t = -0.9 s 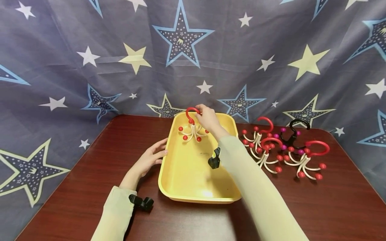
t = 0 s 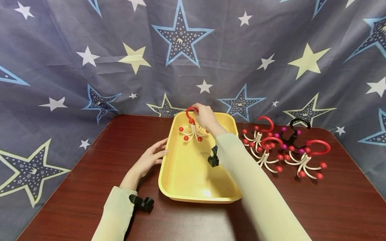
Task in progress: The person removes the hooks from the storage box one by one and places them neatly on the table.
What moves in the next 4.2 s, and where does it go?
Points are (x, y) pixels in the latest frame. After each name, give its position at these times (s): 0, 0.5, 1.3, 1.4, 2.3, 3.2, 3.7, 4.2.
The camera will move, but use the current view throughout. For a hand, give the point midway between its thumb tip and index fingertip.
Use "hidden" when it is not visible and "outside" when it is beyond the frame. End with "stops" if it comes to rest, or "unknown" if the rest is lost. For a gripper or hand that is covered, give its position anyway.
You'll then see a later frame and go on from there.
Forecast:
red and cream multi-prong hook: (194, 127) (196, 129) (206, 132) (207, 133) (229, 142) (261, 164) (273, 174) (274, 179)
right hand: (190, 110) (192, 112) (202, 113) (203, 113) (230, 120) (265, 143) (278, 153) (276, 160)

